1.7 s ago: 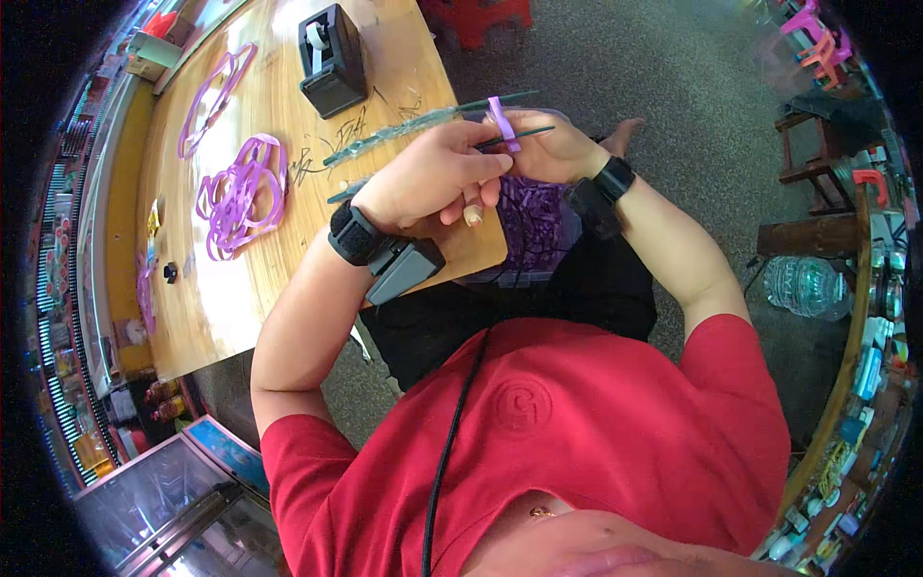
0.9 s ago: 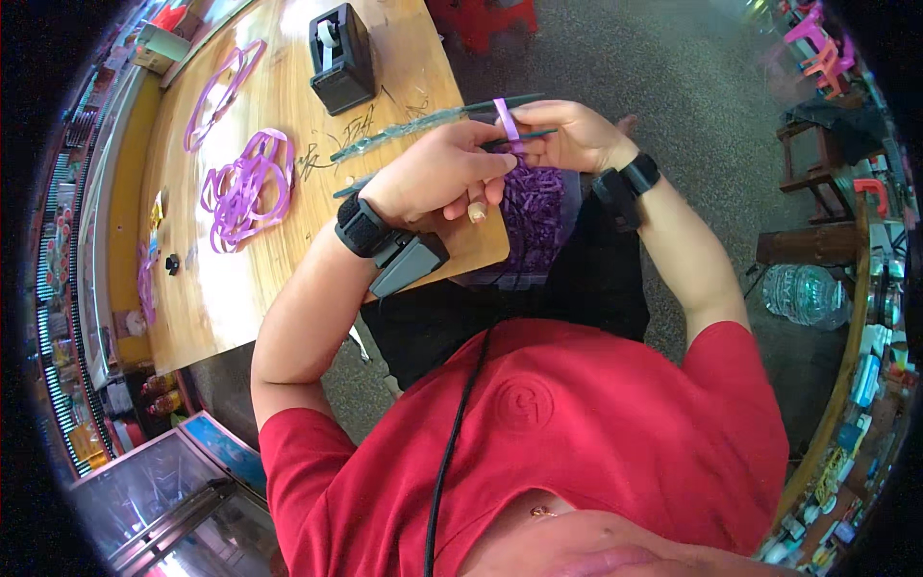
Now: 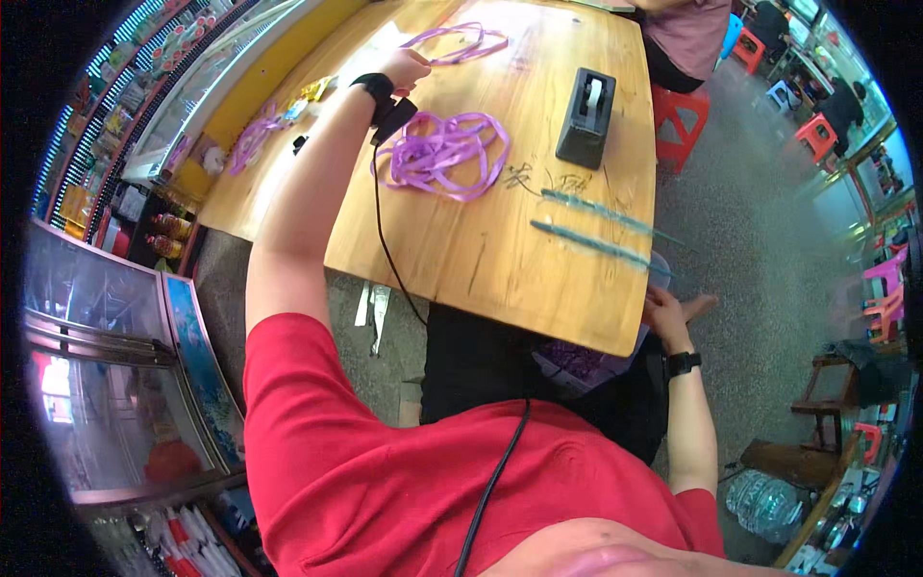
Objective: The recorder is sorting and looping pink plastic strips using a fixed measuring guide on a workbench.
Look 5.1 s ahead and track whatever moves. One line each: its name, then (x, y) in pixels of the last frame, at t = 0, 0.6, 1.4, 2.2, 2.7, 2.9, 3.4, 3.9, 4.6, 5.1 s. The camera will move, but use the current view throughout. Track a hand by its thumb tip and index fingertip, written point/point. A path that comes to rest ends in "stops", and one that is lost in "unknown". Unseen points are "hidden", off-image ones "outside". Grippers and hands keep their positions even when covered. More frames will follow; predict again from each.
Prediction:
pink plastic strip: (456, 45) (436, 85) (671, 311) (725, 352) (695, 275) (687, 257) (655, 242) (630, 278) (632, 324) (630, 330)
left hand: (439, 69)/(433, 68) (446, 89)/(438, 94) (763, 278)/(739, 285) (707, 380)/(707, 372) (661, 380)/(667, 362) (673, 353)/(678, 339) (651, 243)/(675, 229) (651, 239)/(672, 226) (606, 400)/(614, 393) (613, 391)/(615, 388)
right hand: (641, 299)/(642, 289) (645, 328)/(647, 317) (716, 333)/(733, 291) (758, 316)/(757, 299) (702, 256)/(697, 244) (695, 243)/(688, 230) (653, 255)/(646, 240) (609, 315)/(603, 318) (595, 395)/(585, 394) (596, 411)/(586, 410)

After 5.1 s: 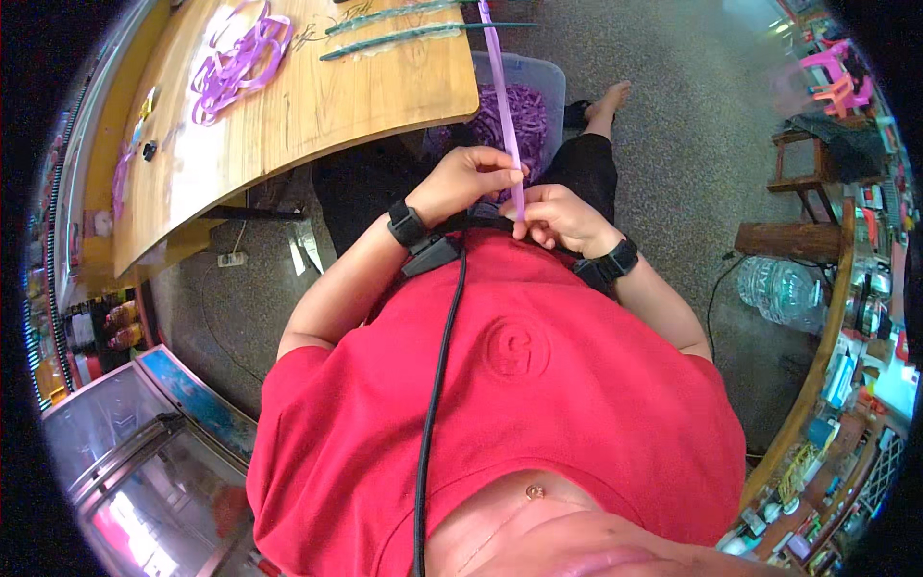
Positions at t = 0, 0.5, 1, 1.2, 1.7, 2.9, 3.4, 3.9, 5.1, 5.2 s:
pink plastic strip: (503, 108) (505, 116) (499, 101) (497, 95) (502, 103) (507, 113) (510, 101) outside (486, 37) (488, 31)
left hand: (518, 178)/(523, 176) (516, 184)/(514, 191) (513, 171)/(505, 172) (513, 170)/(503, 173) (517, 169)/(514, 176) (526, 233)/(520, 228) (520, 247)/(534, 231) outside (484, 1)/outside (485, 1)/outside
right hand: (515, 210)/(506, 215) (518, 205)/(508, 209) (525, 149)/(519, 144) (497, 100)/(495, 98) (489, 28)/(481, 23) (486, 33)/(476, 41) (527, 110)/(508, 92) outside (492, 67)/(490, 63) (485, 63)/(486, 57)

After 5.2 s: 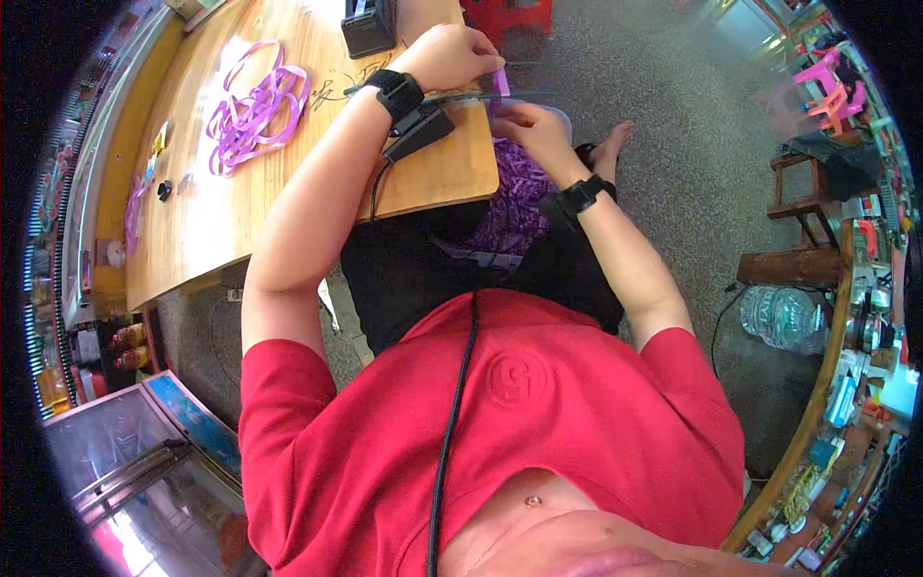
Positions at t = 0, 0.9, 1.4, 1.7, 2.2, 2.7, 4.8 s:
pink plastic strip: (502, 92) (498, 121) (510, 132) (509, 98) (498, 59) (503, 70) (505, 78)
left hand: (499, 63)/(488, 59) (495, 61)/(486, 58) (499, 62)/(488, 60) (499, 61)/(489, 58) (472, 29)/(464, 27) (503, 57)/(489, 55) (520, 105)/(506, 131)
right hand: (498, 124)/(498, 116) (497, 175)/(500, 168) (520, 212)/(507, 194) (539, 148)/(525, 115) (485, 34)/(483, 14) (495, 49)/(490, 48) (380, 1)/(388, 8)

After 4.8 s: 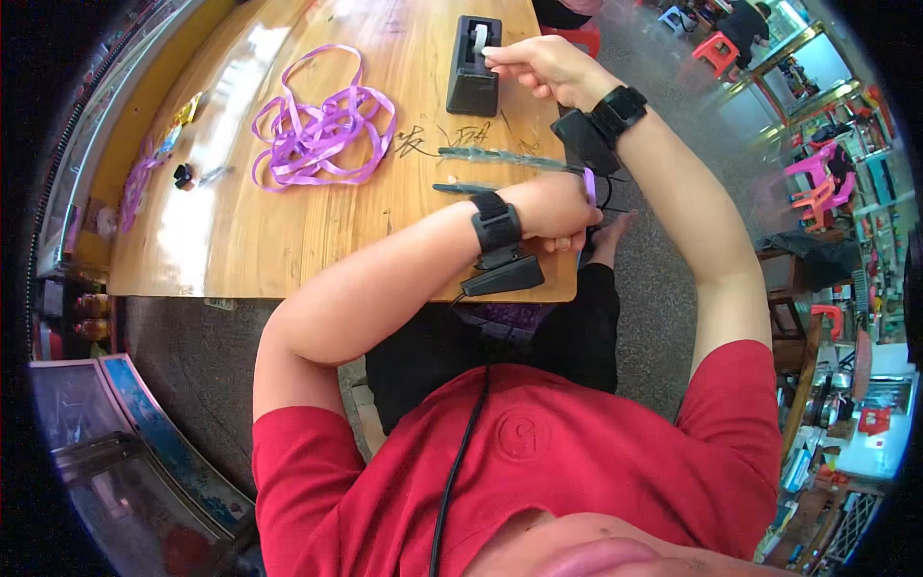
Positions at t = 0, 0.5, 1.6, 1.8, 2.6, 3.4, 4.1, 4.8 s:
piece of clear tape: hidden (482, 41) (591, 174) (587, 178) (581, 181) hidden hidden hidden
right hand: (491, 58)/(492, 67) (486, 38)/(487, 49) (598, 179)/(600, 179) (596, 182)/(599, 180) (593, 185)/(590, 178) (634, 178)/(611, 161) (585, 186)/(561, 186) (587, 187)/(566, 180)

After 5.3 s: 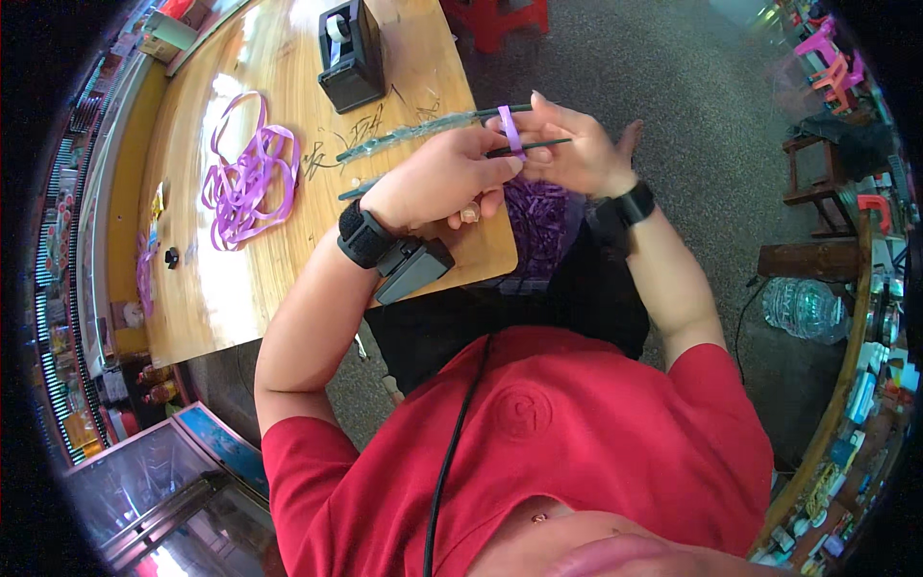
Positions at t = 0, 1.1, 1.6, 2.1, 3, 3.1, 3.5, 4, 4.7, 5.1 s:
pink plastic strip: (511, 130) (512, 136) (509, 133) (511, 131) (510, 127) (509, 127) (511, 128) (576, 121) (552, 148) (544, 146)
left hand: (521, 166)/(520, 168) (520, 167)/(518, 172) (518, 167)/(514, 176) (521, 167)/(520, 164) (518, 161)/(519, 164) (518, 160)/(519, 163) (520, 153)/(522, 159) (511, 132)/(516, 130) (544, 157)/(551, 127) (539, 157)/(545, 137)
right hand: (541, 101)/(508, 131) (526, 133)/(519, 128) (557, 110)/(546, 118) (523, 124)/(521, 133) (513, 119)/(514, 141) (511, 119)/(515, 142) (534, 114)/(530, 127) (568, 119)/(562, 130) (570, 173)/(572, 155) (567, 170)/(569, 144)

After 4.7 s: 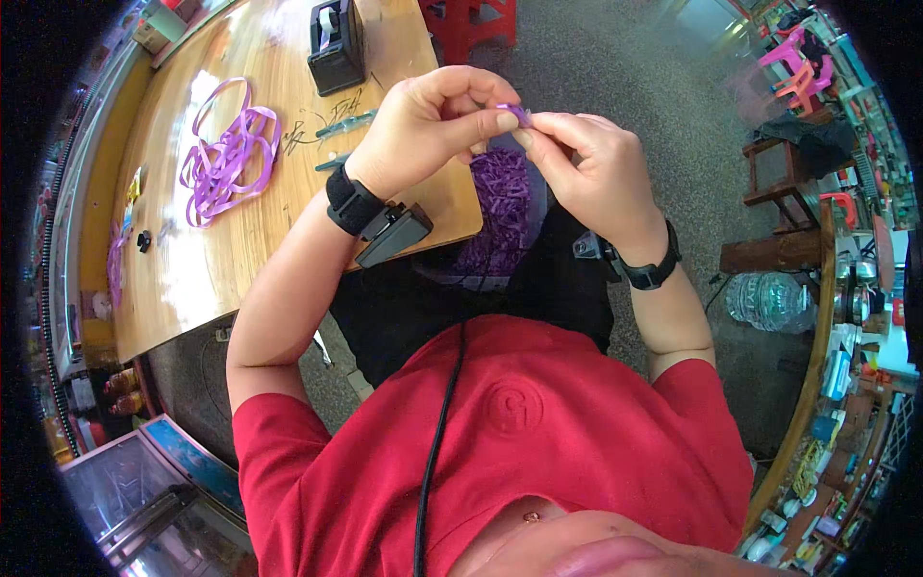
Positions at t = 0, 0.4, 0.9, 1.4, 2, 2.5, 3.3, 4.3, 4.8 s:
pink plastic strip: (515, 115) (508, 113) (505, 115) (503, 115) (513, 120) (511, 123) (548, 121) hidden hidden
pink plastic strip: (221, 110) (221, 110) (221, 110) (221, 110) (221, 110) (221, 110) (221, 110) (237, 33) (564, 131)
left hand: (508, 122)/(514, 97) (503, 122)/(508, 107) (503, 130)/(509, 111) (502, 124)/(506, 112) (497, 112)/(499, 111) (489, 108)/(498, 108) (440, 83)/(440, 85) outside (537, 139)/(537, 147)
right hand: (531, 139)/(532, 123) (528, 132)/(530, 111) (530, 121)/(527, 114) (531, 115)/(516, 109) (522, 118)/(520, 101) (514, 134)/(521, 121) (563, 137)/(565, 128) (593, 123)/(595, 107) (616, 123)/(610, 103)

